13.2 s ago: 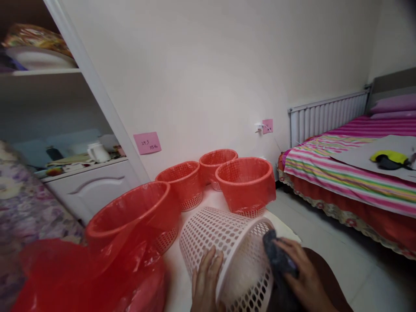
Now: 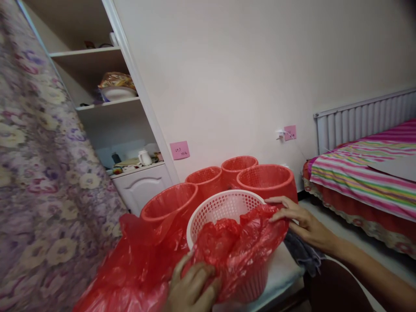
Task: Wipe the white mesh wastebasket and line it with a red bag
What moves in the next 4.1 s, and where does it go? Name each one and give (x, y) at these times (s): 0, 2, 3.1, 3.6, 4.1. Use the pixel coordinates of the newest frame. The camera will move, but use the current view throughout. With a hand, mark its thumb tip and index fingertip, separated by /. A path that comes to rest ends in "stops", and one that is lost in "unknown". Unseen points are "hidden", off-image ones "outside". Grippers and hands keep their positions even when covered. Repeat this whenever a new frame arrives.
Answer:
red plastic bag: (237, 250) (236, 241) (238, 241) (237, 242) (242, 242)
left hand: (210, 285)/(222, 282) (189, 240)/(185, 231) (185, 242)/(183, 242) unknown
right hand: (282, 219)/(271, 223) (274, 214)/(269, 205) (282, 220)/(279, 214) (277, 220)/(275, 218) (273, 205)/(271, 205)

